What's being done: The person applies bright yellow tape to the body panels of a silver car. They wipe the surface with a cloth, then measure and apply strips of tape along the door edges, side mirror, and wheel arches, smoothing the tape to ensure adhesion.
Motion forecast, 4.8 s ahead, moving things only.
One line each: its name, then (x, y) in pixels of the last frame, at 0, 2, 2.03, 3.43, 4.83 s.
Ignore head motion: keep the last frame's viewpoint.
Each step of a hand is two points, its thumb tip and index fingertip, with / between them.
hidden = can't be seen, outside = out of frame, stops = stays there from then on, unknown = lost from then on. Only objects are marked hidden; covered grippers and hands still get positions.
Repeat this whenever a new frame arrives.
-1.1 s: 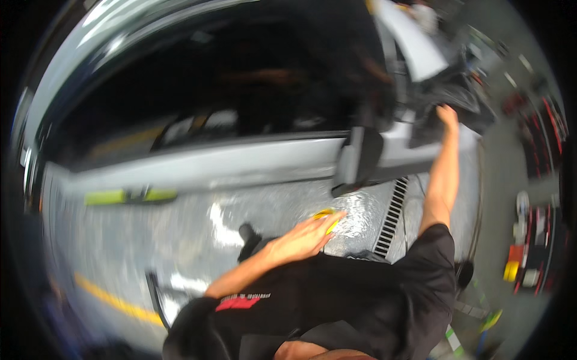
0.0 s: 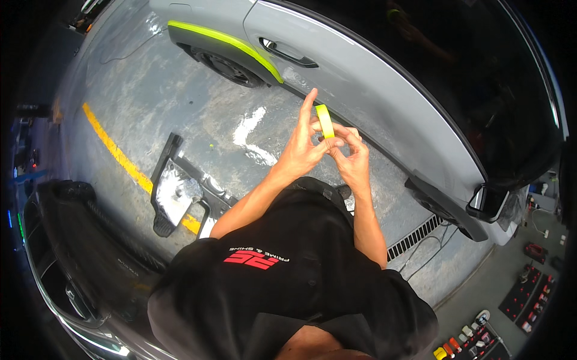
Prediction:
roll of bright yellow tape: (325, 122) (329, 84) (324, 81) outside (240, 19)
left hand: (340, 139)/(314, 88) (312, 99)/(309, 92) (307, 95)/(303, 89) outside outside
right hand: (321, 151)/(329, 130) (327, 107)/(331, 99) (320, 103)/(324, 96) (236, 2)/outside (231, 16)/(244, 21)

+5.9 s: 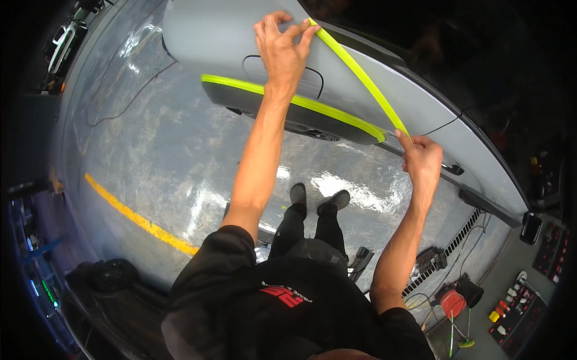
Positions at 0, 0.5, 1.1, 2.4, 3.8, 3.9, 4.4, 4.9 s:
roll of bright yellow tape: (407, 137) (405, 130) (409, 129) (439, 109) hidden hidden hidden (461, 137)
left hand: (318, 30)/(308, 23) (319, 31)/(309, 22) (320, 37)/(307, 24) (325, 37)/(306, 25) (324, 39)/(303, 25) (323, 38)/(303, 25) (403, 104)/(419, 90) (397, 103)/(416, 87)
right hand: (398, 130)/(405, 144) (396, 123)/(405, 136) (398, 121)/(410, 132) (427, 98)/(441, 112) (427, 90)/(436, 97) (426, 90)/(435, 97) (426, 89)/(444, 95) (460, 128)/(469, 125)

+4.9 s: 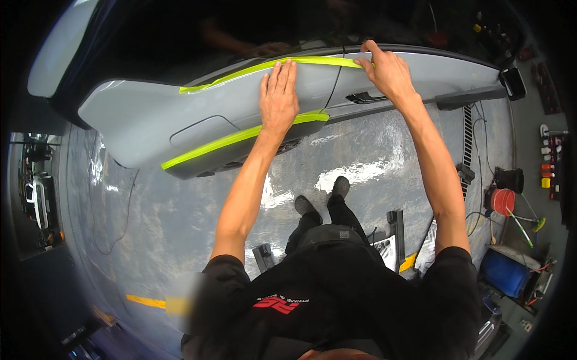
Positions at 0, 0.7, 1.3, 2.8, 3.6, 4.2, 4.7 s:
roll of bright yellow tape: (362, 65) hidden hidden (342, 141) (227, 96) (266, 57) (266, 60)
left hand: (292, 86)/(293, 63) (306, 84)/(306, 62) (335, 73)/(339, 53) (197, 95)/(186, 86) (201, 98)/(205, 97) (195, 86)/(195, 89) (194, 87)/(194, 92)
right hand: (354, 59)/(362, 50) (350, 53)/(357, 52) (346, 52)/(354, 53) (328, 126)/(331, 127) (206, 101)/(214, 87) (250, 63)/(261, 55) (251, 64)/(265, 58)

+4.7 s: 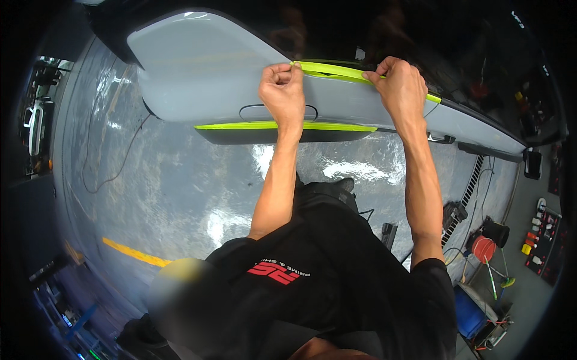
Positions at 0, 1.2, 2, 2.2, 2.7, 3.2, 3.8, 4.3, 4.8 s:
roll of bright yellow tape: (383, 78) (382, 79) (387, 81) (393, 80) (435, 135) (408, 182) (363, 155) (280, 114) (269, 14)
left hand: (297, 64)/(293, 68) (298, 76)/(300, 63) (346, 95)/(364, 78) (345, 95)/(361, 81) (351, 97)/(361, 83) (352, 101)/(354, 71) (356, 133)/(347, 122) (220, 106)/(217, 94) (142, 28)/(139, 30)
right hand: (369, 73)/(383, 75) (365, 72)/(382, 77) (375, 75)/(384, 72) (381, 76)/(388, 77) (448, 115)/(444, 117) (415, 165)/(412, 167) (358, 149)/(352, 133) (269, 124)/(257, 85) (242, 11)/(260, 8)

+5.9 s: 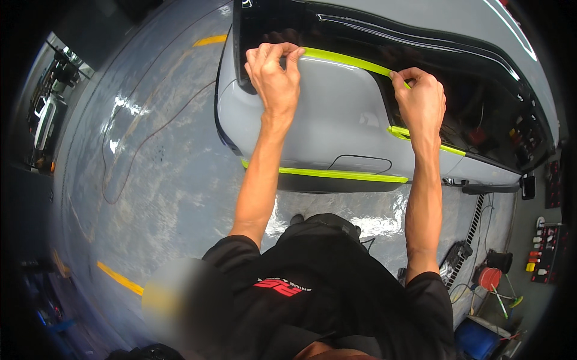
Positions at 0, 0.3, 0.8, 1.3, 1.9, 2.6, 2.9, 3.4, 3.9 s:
roll of bright yellow tape: (408, 85) (406, 81) (399, 79) (396, 82) (393, 87) (392, 91) (389, 92) stops
left hand: (302, 50)/(295, 50) (297, 46)/(288, 49) (316, 61)/(322, 53) (342, 74)/(356, 64) (360, 69)/(353, 65) (357, 61)/(352, 57) (356, 63)/(353, 59) (369, 76)/(359, 63) (370, 75)/(359, 62)
right hand: (395, 74)/(402, 77) (396, 71)/(402, 74) (392, 72)/(399, 74) (392, 78)/(397, 81) (384, 79)/(389, 84) (382, 81)/(388, 88) (380, 81)/(386, 88) (380, 78)/(387, 86) (378, 81)/(385, 91)

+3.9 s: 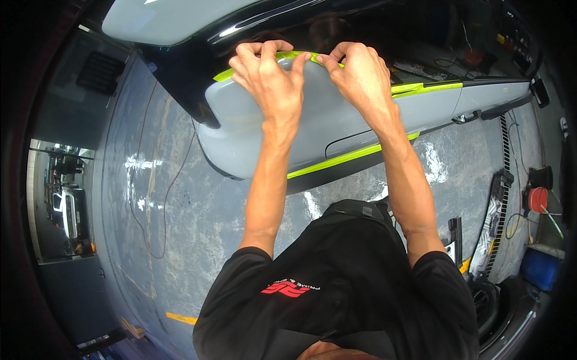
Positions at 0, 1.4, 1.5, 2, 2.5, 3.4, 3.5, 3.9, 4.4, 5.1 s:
roll of bright yellow tape: (341, 66) (377, 99) (375, 102) (368, 103) (370, 99) (374, 117) (373, 107) (381, 108) (406, 131) (391, 144)
left hand: (310, 56)/(289, 50) (309, 60)/(288, 49) (309, 60)/(289, 48) (307, 59)/(283, 48) (309, 60)/(282, 49) (340, 104)/(355, 91) (338, 105)/(353, 91) (340, 105)/(354, 90) (342, 108)/(356, 91) (321, 86)/(328, 73)
right hand: (321, 58)/(336, 63) (362, 90)/(372, 89) (363, 92)/(374, 96) (353, 87)/(369, 99) (352, 86)/(368, 95) (362, 92)/(365, 93) (364, 96)/(369, 97) (368, 101)/(373, 100) (400, 128)/(404, 128) (381, 145)/(384, 147)

